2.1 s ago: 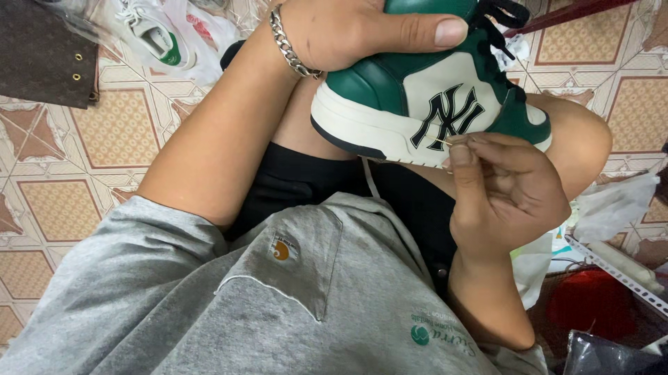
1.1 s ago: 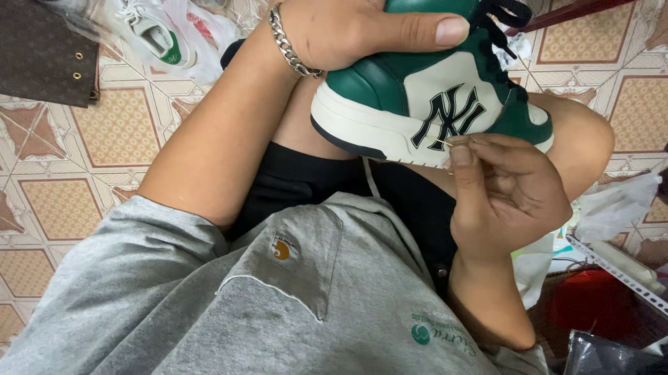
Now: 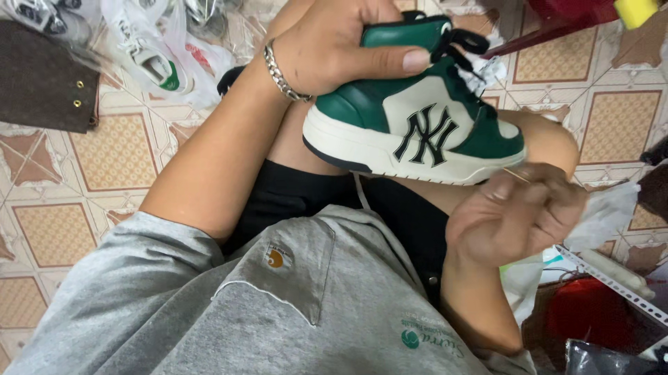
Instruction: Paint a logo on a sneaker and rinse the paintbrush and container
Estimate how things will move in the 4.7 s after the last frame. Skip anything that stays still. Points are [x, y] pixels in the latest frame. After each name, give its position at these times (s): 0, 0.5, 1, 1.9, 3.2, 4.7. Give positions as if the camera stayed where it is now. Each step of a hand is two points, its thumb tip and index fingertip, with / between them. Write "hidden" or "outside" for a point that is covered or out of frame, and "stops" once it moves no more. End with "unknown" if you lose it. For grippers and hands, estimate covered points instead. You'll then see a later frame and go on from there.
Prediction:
green and white NY sneaker: [412, 115] [418, 123] [416, 125] [132, 157] hidden [152, 171]
thin wooden toothpick: [516, 175] [605, 148] [601, 141] hidden hidden hidden
left hand: [423, 63]/[388, 76] [415, 72]/[359, 76] [406, 67]/[354, 77] [157, 163]/[120, 156] outside outside
right hand: [535, 183]/[552, 190] [612, 158]/[620, 160] [609, 154]/[617, 156] [604, 131]/[591, 158] [644, 73]/[642, 75] outside

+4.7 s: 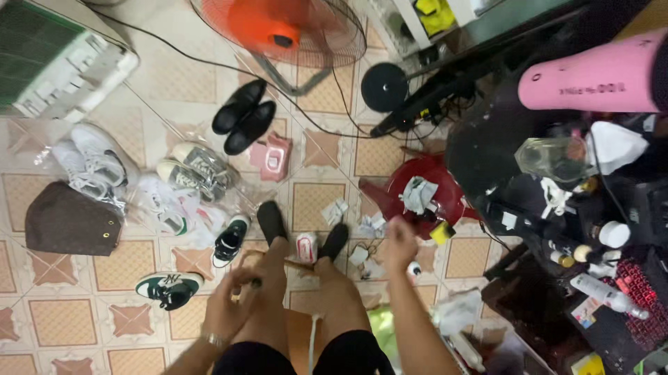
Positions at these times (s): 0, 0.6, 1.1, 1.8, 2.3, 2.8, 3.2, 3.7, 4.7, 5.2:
small green paint cap: [256, 282] [268, 295] [270, 296] [213, 274] [91, 227] outside hidden hidden hidden hidden
thin red paintbrush: hidden hidden hidden hidden [280, 162] [213, 0] outside outside hidden hidden
left hand: [259, 289]/[252, 274] [268, 300]/[264, 286] [262, 314]/[266, 292] [195, 231]/[183, 216] [118, 227]/[54, 213] outside unknown
right hand: [392, 223]/[390, 226] [428, 175]/[428, 180] [444, 185]/[445, 189] [318, 192]/[317, 180] [272, 156]/[277, 165] [205, 54]/[211, 62] outside unknown

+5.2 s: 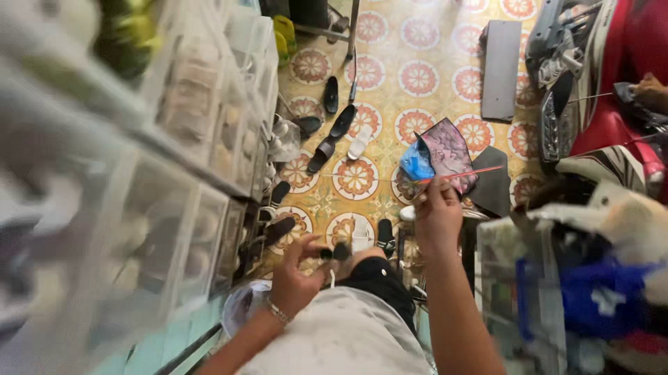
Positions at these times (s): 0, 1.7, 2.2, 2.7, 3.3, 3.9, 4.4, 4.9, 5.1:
small green paint cap: [326, 253] outside outside outside outside outside stops
thin red paintbrush: [451, 176] hidden hidden outside outside outside outside outside outside
left hand: [334, 262]/[321, 238] outside outside outside outside outside outside outside outside

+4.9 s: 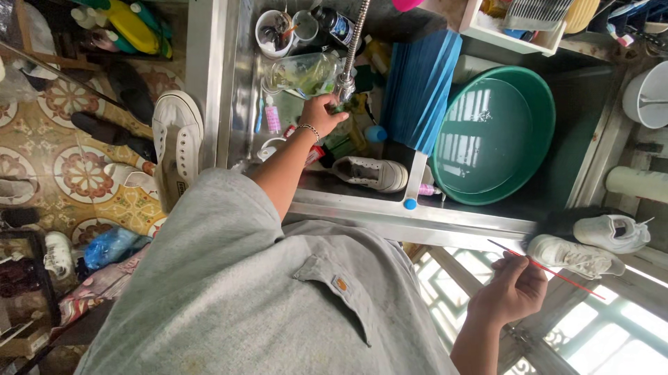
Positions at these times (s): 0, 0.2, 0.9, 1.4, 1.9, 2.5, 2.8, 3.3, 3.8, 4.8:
thin red paintbrush: [546, 269] [543, 267] [532, 263] [497, 235] [427, 156] [384, 110] [385, 109] [387, 117] [393, 119] [388, 123]
right hand: [524, 259]/[522, 263] [521, 257]/[517, 259] [511, 254]/[508, 258] [479, 228]/[481, 228] [412, 153]/[414, 156] [370, 109]/[369, 109] [369, 108]/[369, 105] [368, 112]/[369, 111] [380, 114]/[379, 112] [374, 116]/[374, 115]

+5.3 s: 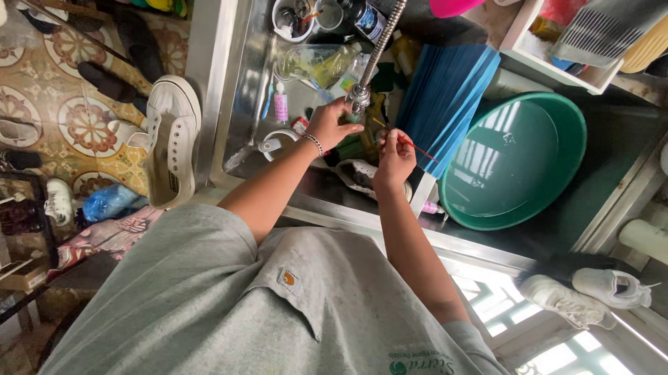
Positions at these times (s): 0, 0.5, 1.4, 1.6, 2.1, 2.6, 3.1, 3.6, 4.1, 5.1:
small green paint cap: [353, 117] [354, 127] [349, 123] [348, 123] [345, 114] [346, 114] [347, 115] [348, 116] [342, 135] [355, 134]
thin red paintbrush: [405, 141] [389, 132] [385, 132] [387, 129] [394, 129] [414, 142] [415, 147] [415, 147] [420, 151] [400, 144]
left hand: [362, 127]/[349, 113] [360, 140]/[356, 114] [356, 136]/[357, 119] [358, 136]/[354, 117] [351, 124]/[348, 114] [352, 103]/[345, 110] [361, 115]/[355, 106] [357, 127]/[349, 113] [352, 146]/[348, 125] [365, 145]/[354, 105]
right hand: [393, 131]/[394, 129] [371, 127]/[372, 127] [366, 130]/[367, 126] [369, 126]/[369, 123] [375, 125]/[376, 122] [399, 134]/[400, 133] [399, 139]/[400, 138] [400, 140]/[402, 139] [400, 142]/[402, 140] [388, 140]/[387, 136]

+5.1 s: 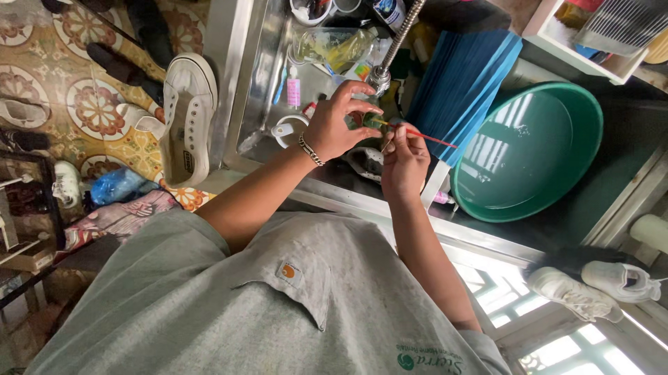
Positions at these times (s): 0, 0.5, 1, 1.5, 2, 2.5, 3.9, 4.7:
thin red paintbrush: [414, 133] [411, 138] [421, 134] [427, 139] [424, 148] [419, 157] [414, 153] [448, 162]
left hand: [380, 133]/[372, 91] [382, 133]/[379, 95] [384, 134]/[382, 98] [378, 118]/[379, 115] [370, 111]/[376, 110] [371, 110]/[379, 110] [371, 113]/[375, 110] [362, 91]/[365, 86]
right hand: [403, 129]/[402, 125] [404, 134]/[403, 127] [409, 132]/[407, 126] [401, 133]/[400, 131] [399, 135]/[398, 133] [397, 142]/[395, 139] [394, 138]/[393, 136] [434, 151]/[435, 146]

